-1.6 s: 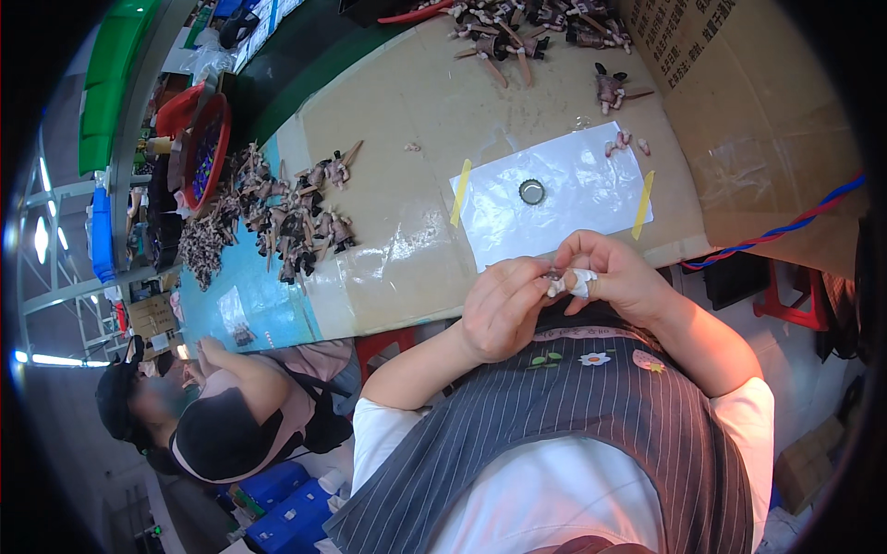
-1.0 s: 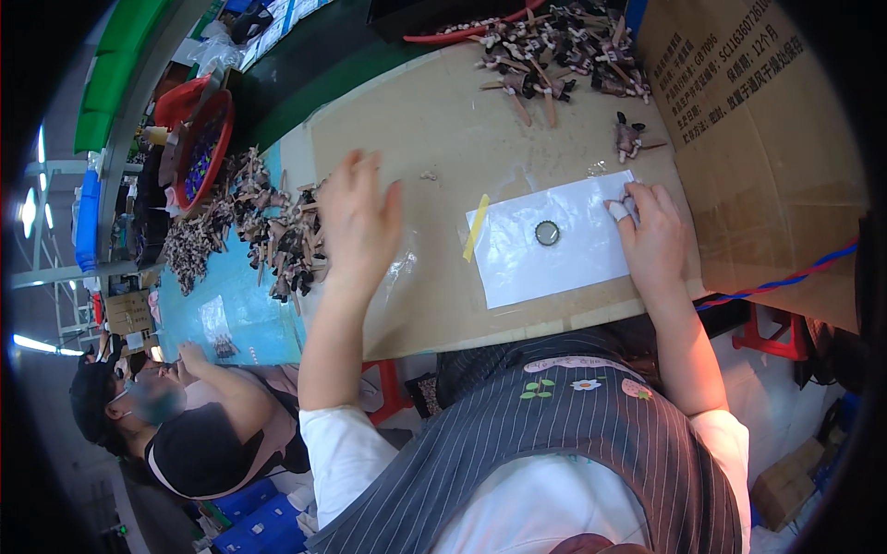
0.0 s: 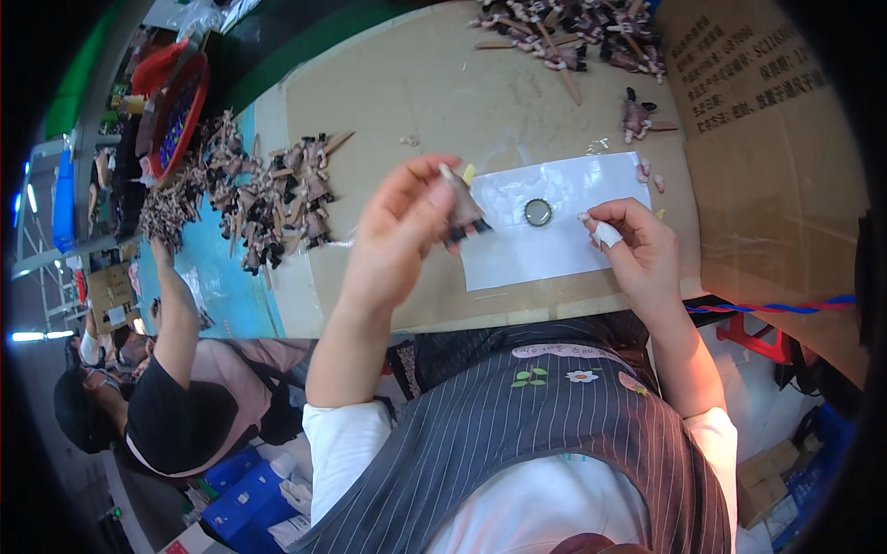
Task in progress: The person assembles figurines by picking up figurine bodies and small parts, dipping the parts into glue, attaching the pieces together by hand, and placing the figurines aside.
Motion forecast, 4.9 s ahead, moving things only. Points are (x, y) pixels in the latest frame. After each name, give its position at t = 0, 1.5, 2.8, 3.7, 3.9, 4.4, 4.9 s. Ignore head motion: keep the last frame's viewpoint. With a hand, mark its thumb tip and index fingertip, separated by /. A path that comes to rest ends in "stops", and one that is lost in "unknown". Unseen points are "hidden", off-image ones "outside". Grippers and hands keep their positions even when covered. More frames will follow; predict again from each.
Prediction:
brown figurine with stick: (462, 208) (530, 278) (550, 309) (538, 314) (545, 319) (543, 311) (546, 308)
small pink figurine part: (583, 217) (545, 273) hidden hidden hidden hidden hidden
left hand: (438, 184)/(452, 159) (520, 290)/(527, 259) (532, 311)/(538, 286) (534, 316)/(539, 290) (535, 315)/(544, 295) (535, 308)/(544, 295) (534, 302)/(544, 288)
right hand: (598, 230)/(593, 220) (573, 289)/(556, 268) (586, 327)/(560, 293) (557, 322)/(551, 301) (562, 334)/(561, 315) (563, 324)/(555, 304) (564, 317)/(559, 299)

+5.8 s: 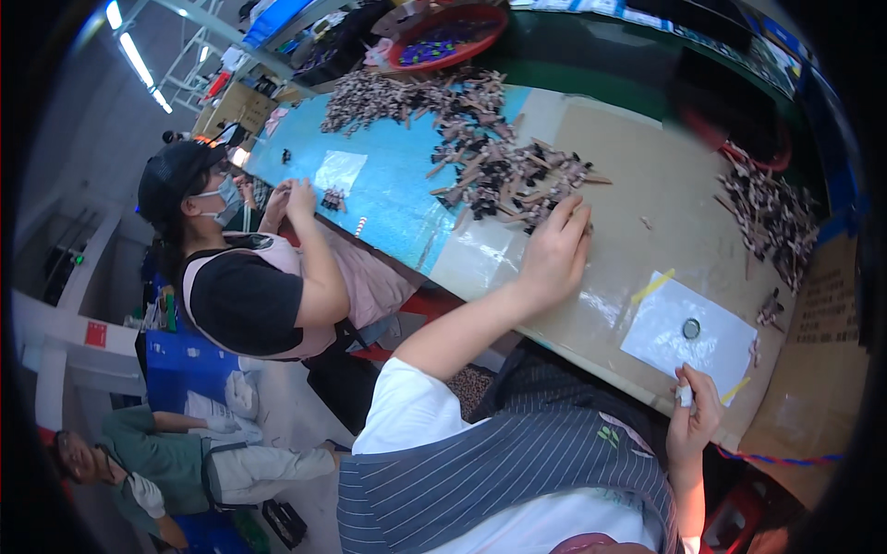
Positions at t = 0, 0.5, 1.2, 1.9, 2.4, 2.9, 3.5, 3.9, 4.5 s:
bunch of brown figurines: hidden hidden hidden hidden hidden hidden (794, 230) (756, 207) (720, 210)
left hand: (588, 239)/(589, 206) (530, 175)/(532, 149) (697, 241)/(705, 236) (421, 489)/(480, 462) (255, 532)/(272, 543) outside (743, 173)/(747, 143) (763, 212)/(763, 183) (692, 133)/(685, 123)
right hand: (684, 388)/(683, 369) (693, 401)/(699, 384) (743, 374)/(751, 353) (736, 344)/(752, 336) (774, 341)/(776, 335) (772, 339)/(775, 334) (755, 358)/(766, 342) (737, 371)/(748, 352) (745, 364)/(752, 347)

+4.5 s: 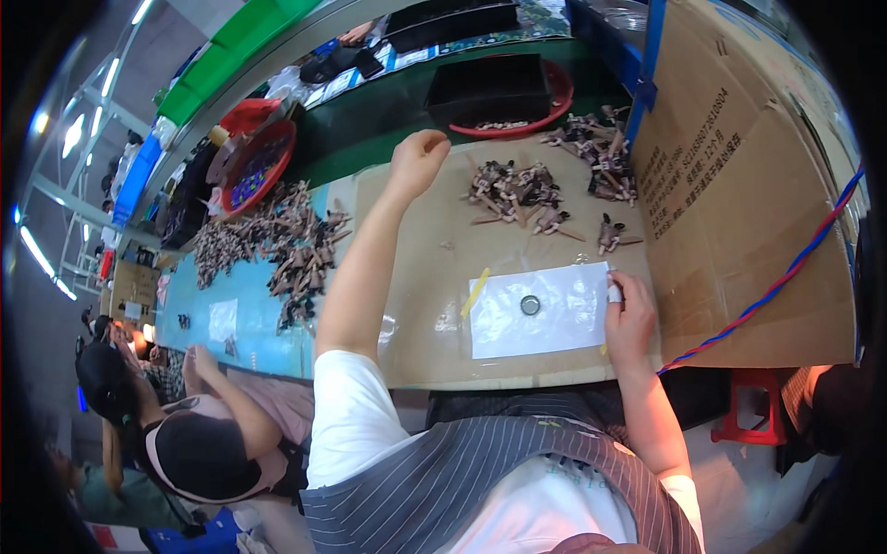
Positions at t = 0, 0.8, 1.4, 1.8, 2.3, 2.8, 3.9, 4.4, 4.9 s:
brown figurine with stick: hidden (427, 260) (476, 359) (498, 350) (522, 359) (533, 367) (539, 389) stops
small pink figurine part: hidden (589, 296) (543, 306) (546, 305) (532, 352) (538, 363) hidden hidden hidden
left hand: (454, 147)/(450, 141) (430, 258)/(434, 241) (477, 370)/(481, 347) (493, 359)/(497, 335) (519, 370)/(526, 345) (526, 374)/(534, 350) (532, 391)/(542, 380) stops
right hand: (620, 293)/(615, 275) (599, 309)/(594, 292) (561, 321)/(550, 308) (563, 323)/(553, 308) (548, 362)/(540, 349) (561, 383)/(544, 359) (546, 382)/(543, 403) stops

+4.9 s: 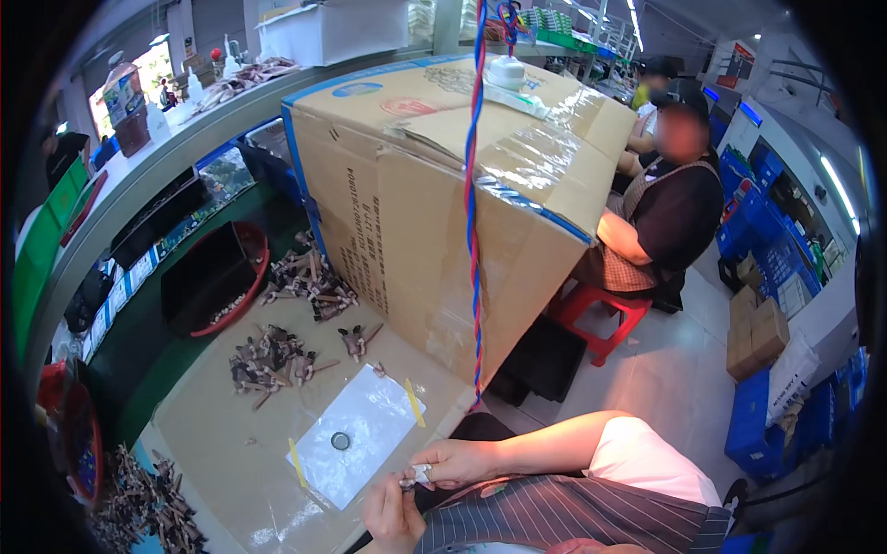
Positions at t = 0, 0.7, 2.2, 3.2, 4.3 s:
brown figurine with stick: (302, 367) (302, 367) (267, 339) (342, 503) (363, 476)
small pink figurine part: hidden hidden hidden (378, 420) (355, 461)
left hand: (404, 491)/(401, 477) (398, 497)/(391, 483) (281, 357)/(267, 357) (344, 518)/(323, 500) (355, 487)/(341, 468)
right hand: (407, 473)/(416, 488) (401, 483)/(407, 497) (376, 391)/(376, 390) (389, 425)/(376, 422) (375, 456)/(356, 453)

